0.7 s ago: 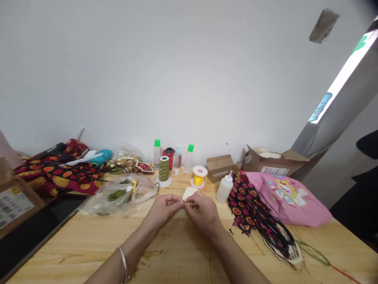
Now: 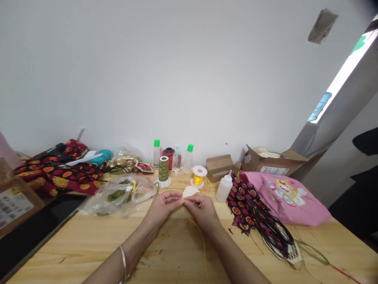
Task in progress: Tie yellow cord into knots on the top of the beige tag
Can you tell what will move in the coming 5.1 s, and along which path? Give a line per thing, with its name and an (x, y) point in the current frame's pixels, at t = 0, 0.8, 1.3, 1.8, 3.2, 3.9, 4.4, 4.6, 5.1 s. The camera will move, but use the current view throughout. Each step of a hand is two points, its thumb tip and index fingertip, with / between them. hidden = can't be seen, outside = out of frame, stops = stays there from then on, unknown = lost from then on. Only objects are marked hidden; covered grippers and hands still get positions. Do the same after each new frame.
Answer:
left hand: (184, 200)/(183, 196) (185, 202)/(182, 199) (186, 201)/(183, 198) (186, 206)/(185, 210) (188, 206)/(187, 209) (189, 205)/(191, 204) (188, 203)/(192, 200) (188, 204)/(191, 202) (187, 203)/(189, 203)
right hand: (187, 201)/(182, 202) (205, 205)/(205, 214) (187, 204)/(190, 197) (187, 208)/(185, 213) (190, 203)/(186, 208) (191, 198)/(186, 203) stops

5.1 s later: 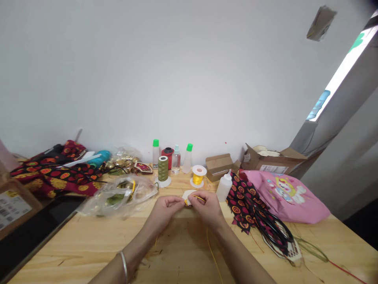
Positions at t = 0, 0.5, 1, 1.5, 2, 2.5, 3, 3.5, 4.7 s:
left hand: (187, 203)/(189, 203) (188, 203)/(191, 203) (186, 202)/(189, 204) (186, 202)/(185, 203) (186, 202)/(186, 204) (187, 201)/(189, 201) (188, 201)/(190, 200) (187, 200)/(189, 201) (188, 207)/(186, 210)

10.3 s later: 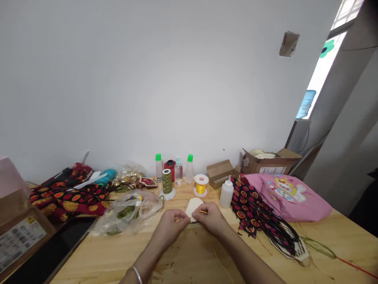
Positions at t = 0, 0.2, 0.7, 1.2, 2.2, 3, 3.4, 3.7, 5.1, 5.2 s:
left hand: (189, 218)/(188, 223) (190, 217)/(189, 221) (191, 213)/(190, 218) (191, 214)/(189, 223) (191, 214)/(190, 217) stops
right hand: (193, 214)/(193, 217) (194, 209)/(194, 215) (196, 214)/(188, 210) (190, 217)/(186, 213) (193, 217)/(191, 217) stops

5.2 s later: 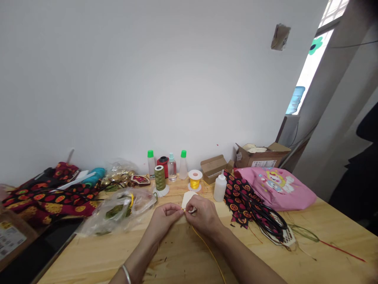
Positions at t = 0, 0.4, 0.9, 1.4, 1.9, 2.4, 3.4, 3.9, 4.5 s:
yellow cord: (185, 212) (183, 212) (182, 211) (182, 210) (182, 211) (183, 209) (185, 212) (186, 208) (200, 219)
left hand: (185, 211)/(183, 211) (183, 210)/(181, 210) (182, 209)/(180, 209) (182, 210)/(180, 210) (183, 210)/(181, 207) (182, 206)/(179, 203) (183, 210)/(183, 207) stops
right hand: (189, 211)/(187, 212) (187, 212)/(185, 215) (187, 214)/(184, 215) (187, 210)/(183, 212) (186, 211)/(183, 210) (187, 209)/(185, 210) (187, 209)/(189, 208) (202, 207)/(199, 204) (236, 182)/(221, 193)

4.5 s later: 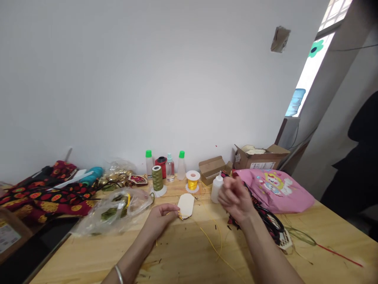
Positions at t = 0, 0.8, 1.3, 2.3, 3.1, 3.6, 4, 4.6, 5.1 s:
yellow cord: (196, 221) (187, 214) (187, 214) (188, 209) (182, 216) (182, 212) (183, 210) stops
left hand: (180, 212)/(180, 210) (181, 212)/(180, 214) (180, 212)/(178, 219) (180, 213)/(178, 220) (182, 215)/(182, 218) (181, 210)/(182, 213) (182, 208)/(183, 211) stops
right hand: (233, 183)/(217, 195) (185, 211)/(179, 213) (188, 210)/(187, 215) (196, 203)/(187, 200) (185, 212)/(182, 215) (185, 208)/(181, 211) (184, 205)/(182, 209) (184, 207)/(181, 209) (186, 203)/(183, 208)

